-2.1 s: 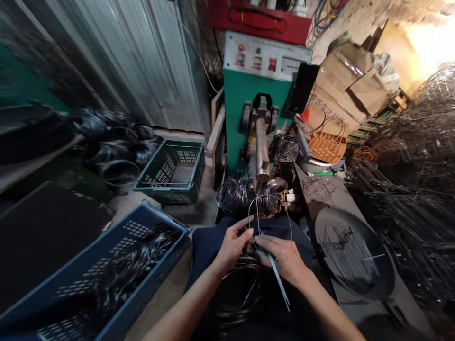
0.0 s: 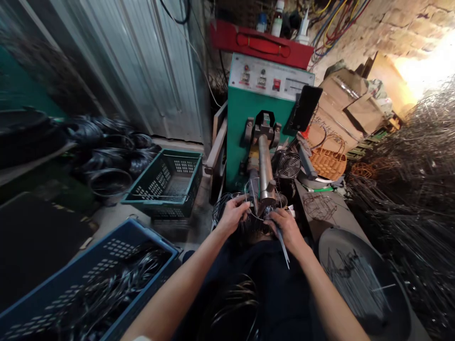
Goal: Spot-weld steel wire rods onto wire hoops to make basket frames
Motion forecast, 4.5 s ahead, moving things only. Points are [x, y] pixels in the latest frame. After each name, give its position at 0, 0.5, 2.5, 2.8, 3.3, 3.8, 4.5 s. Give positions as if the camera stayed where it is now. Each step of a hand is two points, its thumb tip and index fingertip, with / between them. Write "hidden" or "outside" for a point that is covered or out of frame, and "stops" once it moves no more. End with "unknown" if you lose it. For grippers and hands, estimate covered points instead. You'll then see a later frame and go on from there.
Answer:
steel wire hoop: [263, 199] [260, 204] [247, 247] [248, 250] [248, 249] [247, 248] [244, 257]
bunch of straight steel rods: [282, 243] [284, 259] [298, 313] [297, 314] [301, 310] [297, 315] [294, 323]
left hand: [252, 203]/[251, 196] [250, 204]/[249, 201] [243, 239]/[240, 242] [244, 240]/[242, 241] [243, 239]/[242, 241] [245, 239]/[243, 241] [241, 246]/[240, 248]
right hand: [267, 221]/[266, 221] [263, 231]/[261, 231] [266, 288]/[259, 274] [266, 289]/[259, 272] [267, 293]/[260, 273] [266, 287]/[260, 268] [263, 298]/[255, 278]

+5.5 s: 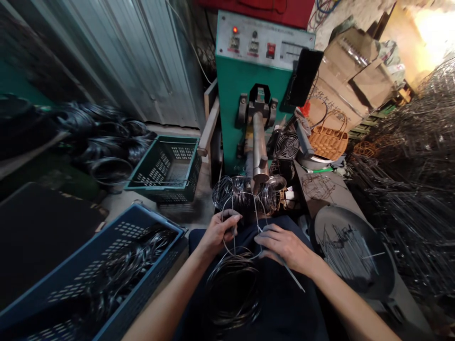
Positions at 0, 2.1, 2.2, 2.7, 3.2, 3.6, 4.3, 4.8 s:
steel wire hoop: hidden hidden [238, 273] [234, 289] [263, 249] [267, 242] [271, 234] [271, 233]
bunch of straight steel rods: [291, 273] [278, 230] [278, 229] [282, 244] [290, 286] [272, 286] [270, 276] [271, 275]
left hand: [240, 215]/[239, 218] [238, 262]/[235, 254] [238, 277]/[238, 282] [226, 313]/[235, 301] [250, 249]/[252, 242] [253, 249]/[255, 236] [256, 244]/[253, 225] [255, 244]/[254, 224]
right hand: [262, 254]/[255, 241] [279, 241]/[282, 241] [277, 240]/[281, 242] [281, 245]/[280, 247] [275, 274]/[273, 247] [260, 277]/[253, 248] [264, 266]/[255, 240] [266, 268]/[254, 241]

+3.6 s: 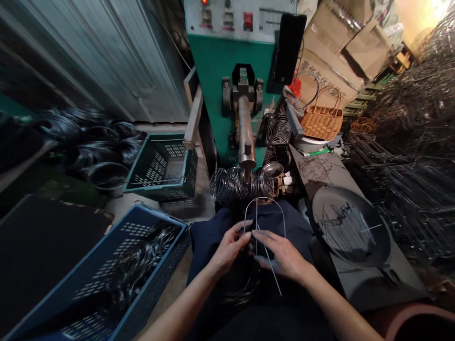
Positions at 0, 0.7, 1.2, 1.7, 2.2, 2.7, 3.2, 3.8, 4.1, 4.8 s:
steel wire hoop: [264, 226] [268, 218] [268, 218] [267, 213] [265, 208] [262, 204] [255, 183] [250, 166] [252, 167] [241, 225]
bunch of straight steel rods: [271, 265] [269, 256] [270, 255] [271, 253] [271, 247] [270, 249] [271, 228] [272, 200] [272, 206] [259, 222]
left hand: [251, 234]/[253, 222] [253, 229]/[250, 213] [253, 229]/[251, 212] [252, 227]/[250, 208] [251, 221]/[248, 203] [248, 208]/[246, 195] [242, 183]/[241, 179] [239, 163]/[237, 163] [239, 164]/[237, 163] [235, 216]/[233, 219]
right hand: [260, 258]/[251, 233] [263, 249]/[253, 226] [265, 250]/[252, 226] [266, 248]/[252, 225] [265, 241]/[251, 219] [259, 238]/[249, 215] [255, 209]/[259, 211] [255, 184]/[258, 188] [255, 188]/[256, 190] [260, 255]/[260, 235]

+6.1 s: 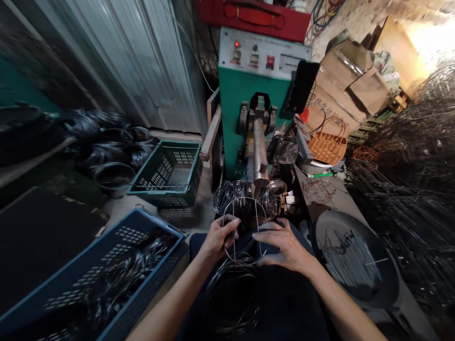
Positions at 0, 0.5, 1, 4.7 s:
steel wire hoop: [245, 230] [244, 210] [241, 186] [247, 241]
bunch of straight steel rods: [257, 228] [255, 209] [251, 184] hidden
left hand: [240, 220]/[236, 225] [239, 205]/[235, 207] [237, 179]/[234, 183] [245, 244]/[233, 227]
right hand: [259, 265]/[253, 237] [263, 240]/[258, 216] [250, 186]/[252, 188] [321, 250]/[316, 245]

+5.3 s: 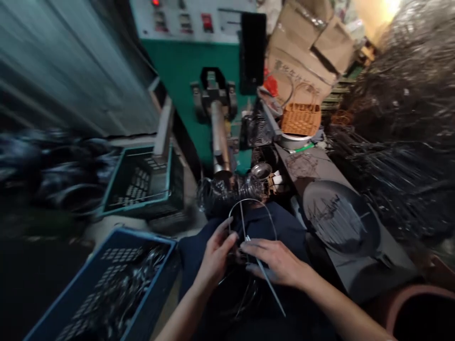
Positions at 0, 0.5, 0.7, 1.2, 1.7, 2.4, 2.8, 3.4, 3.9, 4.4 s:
steel wire hoop: [252, 230] [251, 226] [250, 223] [251, 219] [251, 214] [249, 212] [235, 177] [235, 179] [228, 219] [225, 237]
bunch of straight steel rods: [265, 277] [262, 276] [260, 271] [261, 266] [263, 265] [270, 268] [260, 216] [260, 222] [265, 226] [270, 280]
left hand: [236, 235]/[231, 219] [233, 231]/[231, 216] [232, 229]/[231, 214] [233, 227]/[231, 211] [234, 223]/[231, 208] [232, 214]/[230, 202] [223, 174]/[222, 171] [222, 175]/[220, 173] [220, 214]/[219, 218] [217, 228]/[215, 237]
right hand: [249, 271]/[237, 250] [251, 263]/[236, 246] [251, 259]/[236, 243] [250, 254]/[237, 239] [253, 250]/[238, 237] [248, 244]/[239, 230] [242, 197]/[243, 197] [241, 202]/[239, 204] [264, 235]/[270, 228] [249, 264]/[236, 245]

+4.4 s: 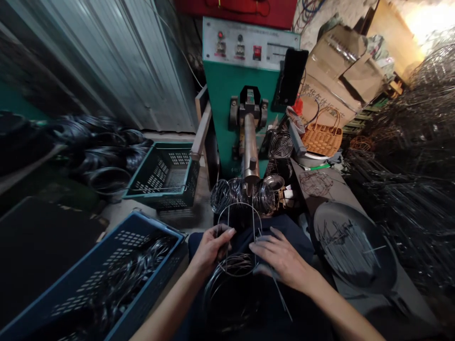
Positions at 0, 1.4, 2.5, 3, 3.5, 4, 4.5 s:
steel wire hoop: [240, 239] [241, 226] [235, 182] [237, 183] [236, 183] [236, 182] [220, 197]
bunch of straight steel rods: [279, 292] [283, 270] [278, 184] hidden hidden hidden [298, 218]
left hand: [234, 229]/[230, 237] [235, 218]/[235, 223] [232, 177]/[227, 182] [234, 177]/[229, 182] [233, 176]/[228, 182] [232, 176]/[229, 180] [216, 193]/[211, 197]
right hand: [259, 271]/[250, 248] [259, 257]/[251, 236] [256, 184]/[257, 183] [248, 184]/[248, 189] [247, 185]/[251, 190] [245, 183]/[250, 185] [286, 217]/[284, 216]

